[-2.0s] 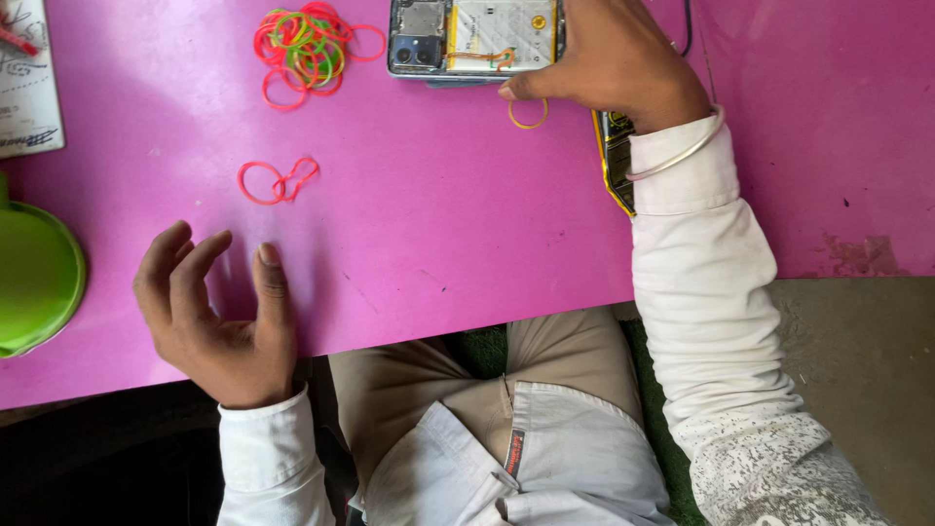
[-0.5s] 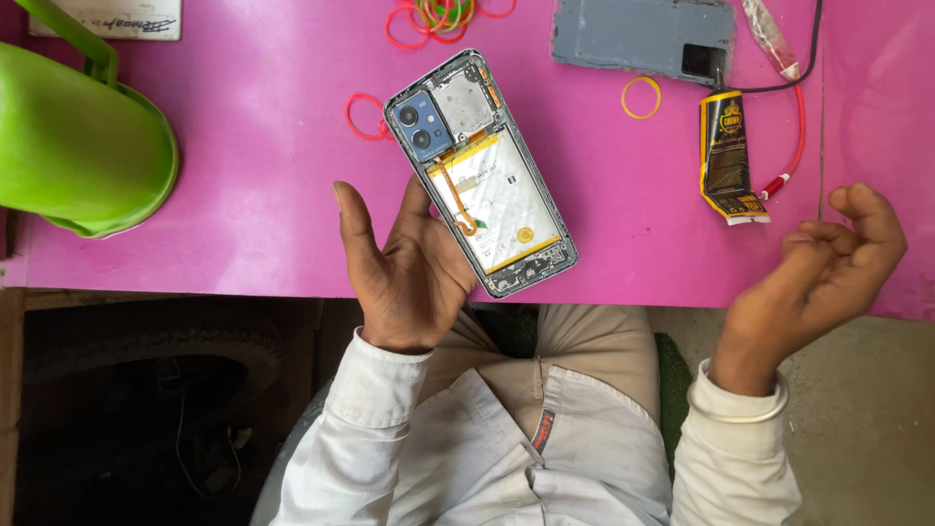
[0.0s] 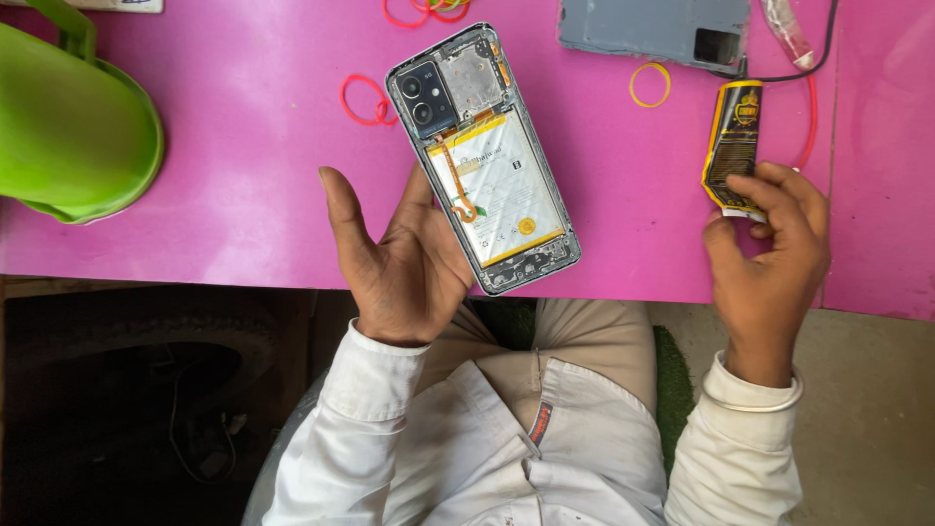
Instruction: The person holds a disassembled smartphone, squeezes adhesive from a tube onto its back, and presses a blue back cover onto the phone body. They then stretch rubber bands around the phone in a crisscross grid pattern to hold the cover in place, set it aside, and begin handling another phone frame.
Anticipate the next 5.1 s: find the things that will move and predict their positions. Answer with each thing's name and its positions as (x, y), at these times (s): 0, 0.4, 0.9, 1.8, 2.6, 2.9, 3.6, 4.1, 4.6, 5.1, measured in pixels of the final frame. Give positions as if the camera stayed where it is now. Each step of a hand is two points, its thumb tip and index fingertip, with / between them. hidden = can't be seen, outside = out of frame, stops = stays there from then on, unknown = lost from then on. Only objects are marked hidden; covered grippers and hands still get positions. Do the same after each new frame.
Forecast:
smartphone with exposed battery: (484, 159) (476, 154) (477, 153) (472, 146) (457, 150) (458, 155) (463, 166) (445, 146) stops
black and yellow adhesive tube: (735, 142) (735, 142) (735, 142) (735, 142) (772, 161) (771, 201) (710, 149) (611, 16) (571, 11) (564, 18)
left hand: (316, 182)/(465, 126) (311, 180)/(459, 127) (309, 182)/(460, 125) (308, 191)/(452, 120) (321, 178)/(456, 112) (331, 175)/(458, 108) (337, 149)/(477, 109) (310, 125)/(462, 87) (315, 131)/(457, 85) (316, 130)/(462, 88)
right hand: (721, 220)/(737, 184) (605, 260)/(621, 235) (572, 261)/(585, 254) (620, 303)/(602, 300) (815, 208)/(815, 198) (854, 237)/(844, 215) (709, 204)/(752, 160) (649, 62)/(654, 19) outside outside/(588, 0)

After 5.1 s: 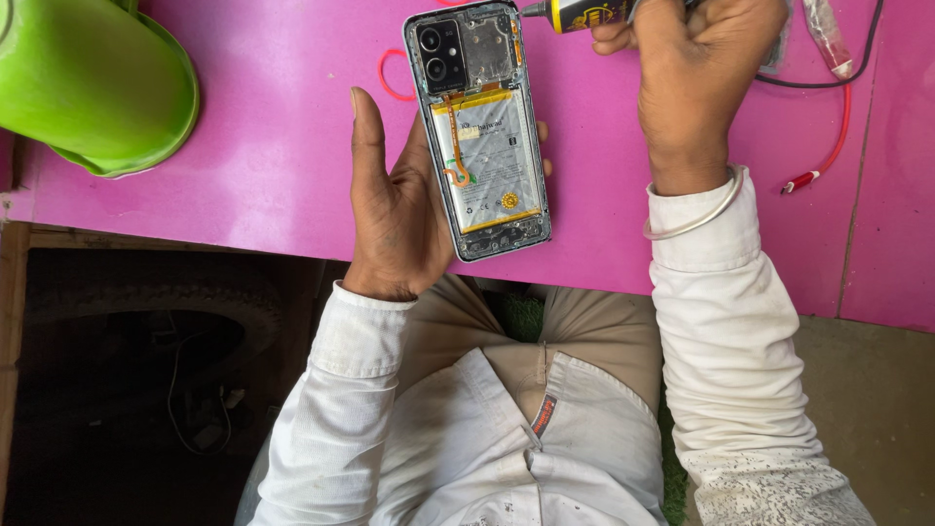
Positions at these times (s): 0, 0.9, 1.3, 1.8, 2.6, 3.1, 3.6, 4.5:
smartphone with exposed battery: (478, 131) (463, 123) (456, 121) (440, 115) (407, 112) (384, 111) (369, 110) (375, 108)
black and yellow adhesive tube: (602, 10) (592, 27) (588, 34) (579, 47) (574, 59) (578, 63) (580, 67) (540, 132)
left hand: (347, 104)/(493, 74) (323, 113)/(471, 66) (309, 117)/(464, 60) (289, 131)/(439, 58) (251, 159)/(401, 59) (239, 183)/(360, 59) (229, 194)/(336, 62) (243, 191)/(354, 64)
right hand: outside (637, 10)/(616, 5) (633, 18)/(611, 18) (626, 37)/(593, 25) (618, 44)/(587, 41) (617, 46)/(587, 43) (619, 49)/(591, 47) (564, 98)/(560, 102)

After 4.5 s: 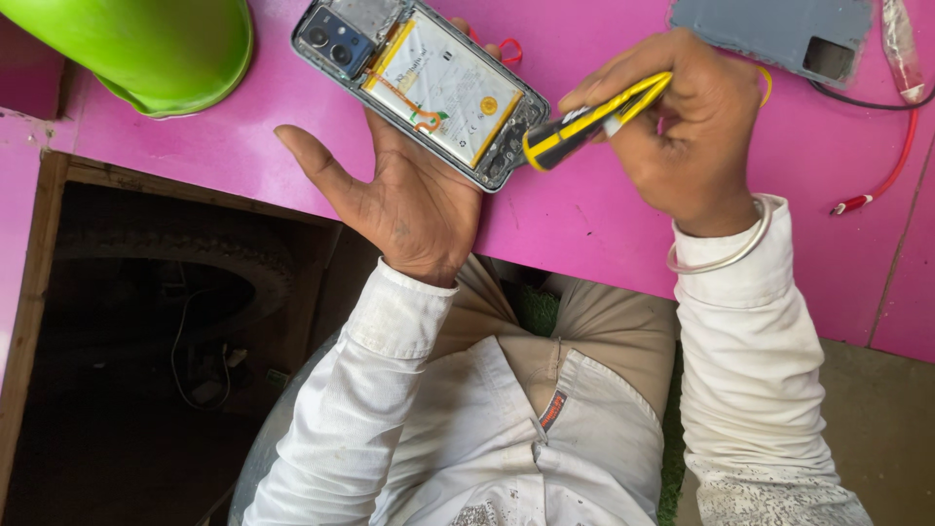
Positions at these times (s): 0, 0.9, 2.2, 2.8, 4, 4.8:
smartphone with exposed battery: (421, 79) (517, 105) (506, 97) (507, 99) (536, 123) (563, 160)
black and yellow adhesive tube: (587, 123) outside (555, 81) (650, 21) (645, 70) (651, 118)
left hand: (278, 149)/(406, 32) (363, 96)/(530, 52) (350, 89)/(505, 40) (405, 78)/(519, 51) (484, 87)/(548, 73) (538, 117)/(568, 120)
right hand: (615, 91)/(613, 94) (611, 6)/(625, 2) (572, 81)/(587, 55) (677, 25)/(681, 21) (650, 86)/(688, 41) (678, 80)/(731, 30)

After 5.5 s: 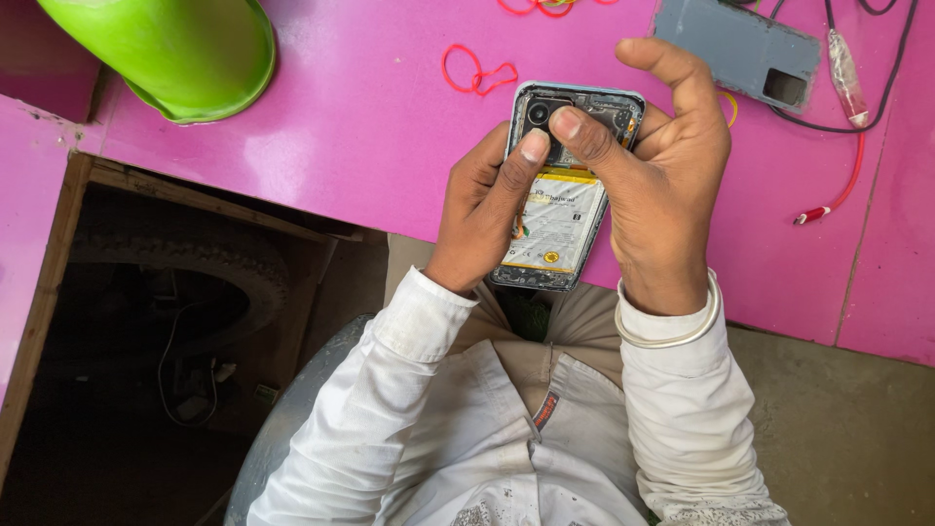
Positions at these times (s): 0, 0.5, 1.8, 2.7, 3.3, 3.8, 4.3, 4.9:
smartphone with exposed battery: (562, 186) (556, 178) (567, 178) (467, 103) (479, 170) stops
blue phone back cover: (736, 51) (736, 51) (736, 51) (736, 51) (736, 51) (736, 51) (729, 24) (593, 324)
left hand: (530, 143)/(564, 144) (518, 130)/(561, 132) (541, 127)/(570, 122) (421, 74)/(413, 89) (432, 171)/(365, 196) (440, 175)/(365, 197) (423, 172)/(352, 202) (565, 324)/(565, 273)
right hand: (567, 115)/(623, 54) (540, 161)/(618, 39) (614, 139)/(640, 72) (620, 211)/(647, 186) (510, 238)/(596, 150) (577, 197)/(627, 143) (773, 81)/(780, 56) (616, 307)/(621, 292)

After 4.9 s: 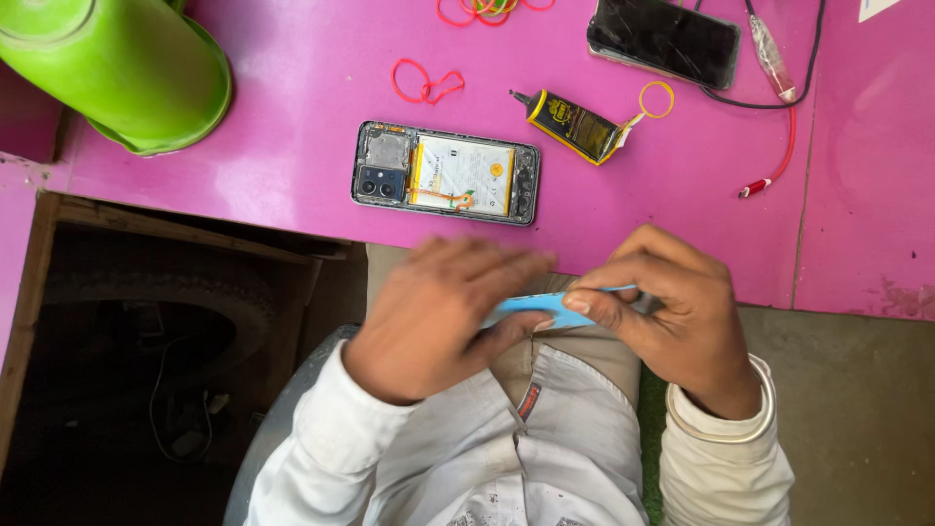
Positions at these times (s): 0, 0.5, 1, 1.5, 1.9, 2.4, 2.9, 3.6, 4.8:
smartphone with exposed battery: (446, 174) (446, 174) (446, 174) (450, 171) (453, 173) (449, 178) (480, 120) (524, 185) (529, 238)
blue phone back cover: (555, 308) (501, 181) (449, 161) (449, 168) (452, 171) (449, 176) (479, 120) (524, 185) (526, 242)
left hand: (537, 315)/(532, 265) (490, 238)/(521, 227) (382, 234)/(319, 78) (402, 223)/(352, 89) (402, 217)/(366, 105) (392, 217)/(370, 105) (474, 180)/(464, 137) (495, 195)/(515, 179) (472, 207)/(478, 191)
right hand: (586, 294)/(590, 280) (494, 310)/(558, 219) (505, 228)/(487, 162) (506, 237)/(487, 168) (514, 240)/(494, 172) (478, 238)/(473, 184) (482, 189)/(504, 132) (549, 97)/(526, 109) (565, 193)/(568, 182)

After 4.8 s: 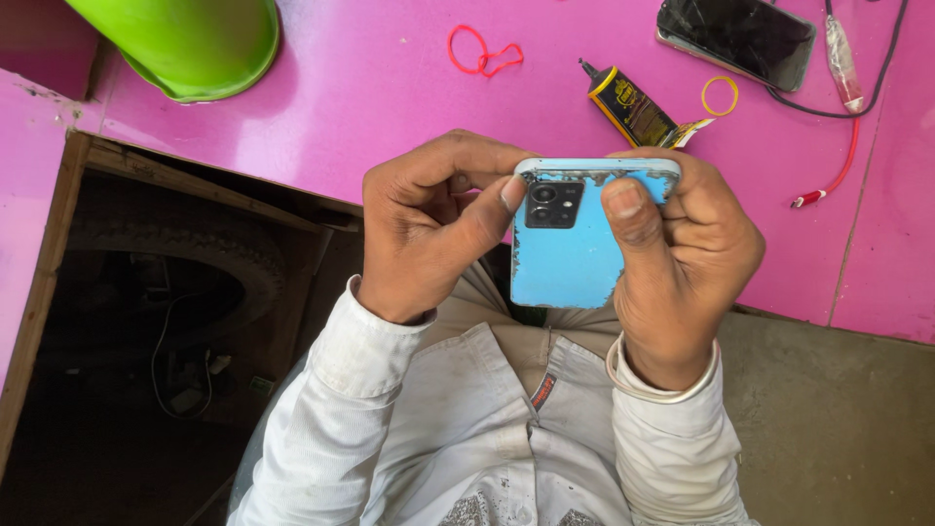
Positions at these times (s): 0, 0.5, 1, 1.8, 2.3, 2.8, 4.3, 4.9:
smartphone with exposed battery: (581, 229) (577, 249) (562, 253) (521, 272) (582, 251) (590, 272) (570, 256) (571, 251)
blue phone back cover: (581, 234) (577, 255) (561, 259) (521, 273) (582, 255) (589, 278) (570, 260) (571, 255)
left hand: (518, 191)/(525, 174) (509, 226)/(520, 188) (499, 225)/(505, 206) (516, 188)/(514, 171) (503, 264)/(552, 204) (569, 303)/(563, 262) (538, 284)/(547, 253) (537, 278)/(544, 245)
right hand: (621, 186)/(620, 175) (616, 208)/(620, 193) (576, 223)/(581, 204) (587, 219)/(545, 201) (648, 236)/(673, 205) (614, 246)/(628, 228) (676, 239)/(698, 170) (900, 204)/(776, 148)

